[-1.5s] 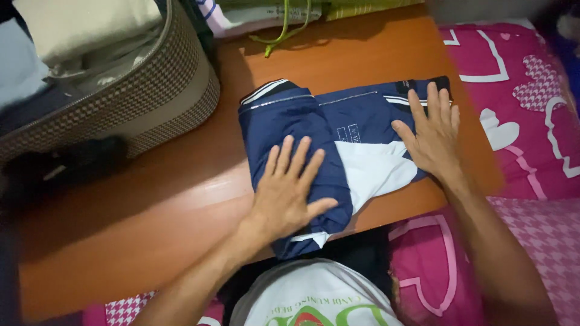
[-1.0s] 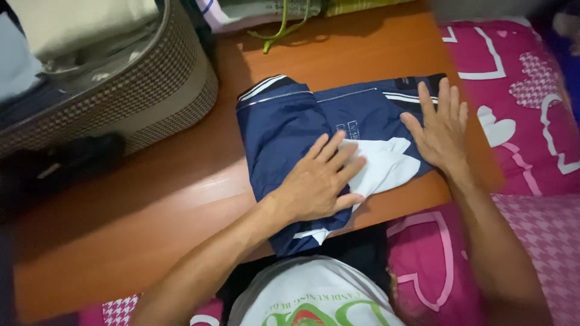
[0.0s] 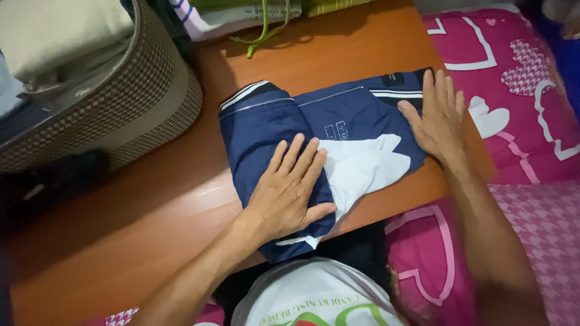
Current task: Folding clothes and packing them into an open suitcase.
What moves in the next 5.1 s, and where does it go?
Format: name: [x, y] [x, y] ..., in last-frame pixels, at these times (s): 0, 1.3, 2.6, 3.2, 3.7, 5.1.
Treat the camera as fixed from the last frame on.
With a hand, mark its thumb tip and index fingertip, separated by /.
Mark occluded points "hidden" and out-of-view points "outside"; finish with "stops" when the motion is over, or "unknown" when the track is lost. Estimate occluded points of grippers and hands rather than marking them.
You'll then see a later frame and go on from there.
navy blue garment with white trim: [317, 149] [316, 146] [298, 165] stops
left hand: [333, 208]/[318, 153] [379, 213]/[371, 155] [326, 162]/[317, 124] [312, 121]/[312, 93] [326, 159]/[326, 118] [257, 173]/[228, 138]
right hand: [401, 104]/[432, 72] [426, 96]/[425, 87] [365, 147]/[368, 112] [342, 172]/[351, 130] [339, 178]/[340, 136] [308, 173]/[303, 132]

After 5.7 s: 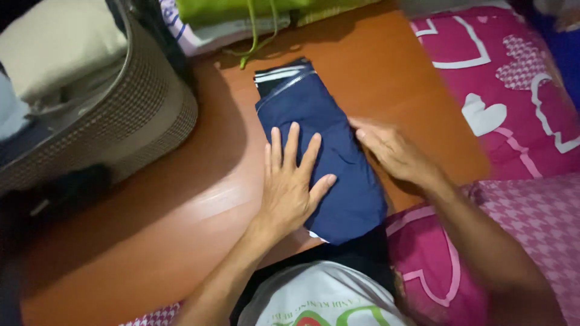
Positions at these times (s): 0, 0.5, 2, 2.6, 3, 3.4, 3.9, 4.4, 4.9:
navy blue garment with white trim: [319, 154] [316, 150] [282, 134] [285, 135] [277, 130] [280, 133] [274, 127] [276, 125] [284, 148]
left hand: [333, 179]/[317, 136] [321, 174]/[305, 131] [284, 152]/[260, 114] [271, 151]/[243, 116] [254, 138]/[225, 107] [252, 140]/[221, 109] [254, 180]/[239, 133] [222, 160]/[213, 128] [235, 150]/[224, 122]
right hand: [362, 132]/[354, 115] [319, 179]/[324, 133] [298, 146]/[291, 113] [330, 136]/[344, 97] [277, 139]/[279, 100] [318, 114]/[326, 80] [328, 157]/[305, 117] [336, 123]/[328, 100] [321, 112]/[326, 81]

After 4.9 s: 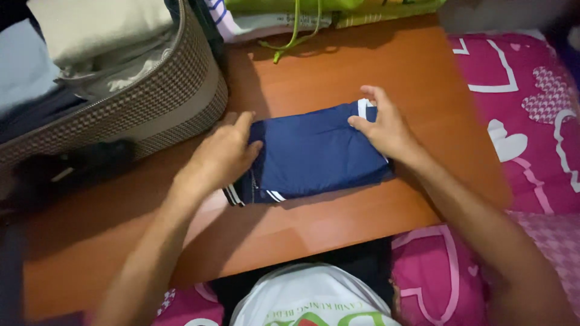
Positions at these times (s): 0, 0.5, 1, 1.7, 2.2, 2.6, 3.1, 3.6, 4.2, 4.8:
navy blue garment with white trim: [310, 152] [306, 151] [306, 154] [301, 155] [304, 146] [296, 146] [297, 143] [295, 145] [276, 158] [258, 166]
left hand: [263, 148]/[256, 118] [304, 178]/[288, 133] [285, 174]/[253, 135] [289, 170]/[262, 127] [280, 197]/[279, 154] [258, 183]/[267, 155] [282, 164]/[284, 140] [290, 165]/[290, 138] [262, 186]/[264, 159] [227, 186]/[232, 159]
right hand: [351, 122]/[361, 91] [306, 171]/[313, 126] [347, 160]/[367, 123] [332, 148]/[346, 110] [309, 192]/[303, 142] [323, 191]/[305, 149] [327, 180]/[310, 146] [346, 158]/[333, 141] [354, 167]/[341, 155] [346, 181]/[336, 170]

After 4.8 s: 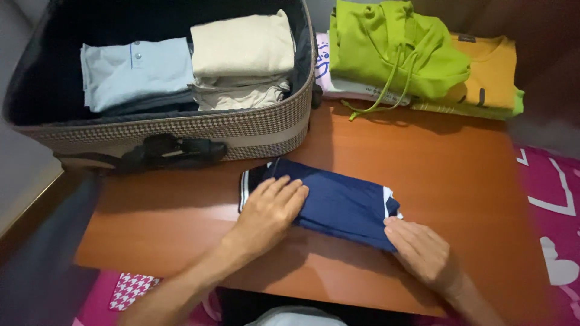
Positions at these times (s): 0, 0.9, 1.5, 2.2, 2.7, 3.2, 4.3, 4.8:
navy blue garment with white trim: [322, 201] [213, 140] [142, 99] [158, 118] [159, 118] [158, 118] [162, 110] [161, 114]
right hand: [397, 243]/[391, 229] [393, 198]/[395, 188] [390, 190]/[392, 181] [388, 189]/[388, 179] [389, 191]/[390, 181] [386, 190]/[386, 179] stops

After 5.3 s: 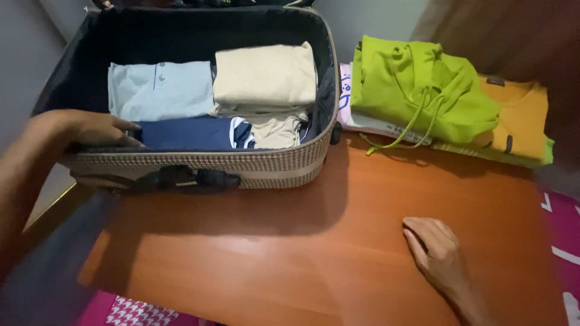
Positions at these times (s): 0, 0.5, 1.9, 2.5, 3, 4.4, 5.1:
navy blue garment with white trim: [181, 135] [195, 139] stops
lime green hoodie: [420, 89] [420, 89] [420, 89] [427, 98] [416, 109] [394, 198] [403, 205]
left hand: [145, 146]/[135, 127] [157, 130]/[137, 110] [397, 108]/[364, 101] [392, 108]/[383, 99] [394, 125]/[358, 107] [376, 287]/[369, 279] [386, 256]/[374, 206]
right hand: [407, 232]/[409, 221] [410, 232]/[414, 220] [474, 185]/[478, 179] [473, 186]/[476, 179] [482, 142]/[467, 139] [447, 184]/[472, 175] [406, 227]/[432, 193]

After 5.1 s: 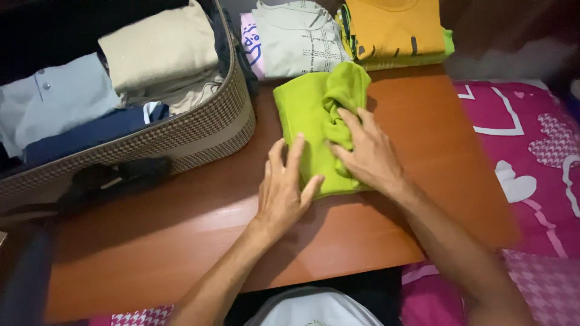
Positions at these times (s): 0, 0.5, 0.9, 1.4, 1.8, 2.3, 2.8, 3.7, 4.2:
lime green hoodie: [324, 129] [352, 137] [356, 135] [354, 155] [348, 170] [347, 171] stops
open houndstooth suitcase: [109, 98] [109, 98] [109, 98] [109, 98] [109, 98] [109, 98] [109, 98] [82, 95] [85, 98]
left hand: [320, 179]/[294, 136] [334, 196]/[317, 148] [329, 166]/[339, 141] [285, 189]/[279, 167] [237, 235]/[220, 208] [181, 201]/[156, 185] [34, 187]/outside [60, 184]/[28, 188] [53, 183]/[25, 187]
right hand: [333, 148]/[346, 108] [418, 131]/[430, 116] [368, 133]/[374, 107] [382, 149]/[389, 119] [392, 158]/[399, 128] [393, 158]/[401, 129] [295, 119]/[300, 89] [230, 97]/[241, 51] [227, 97]/[242, 51]

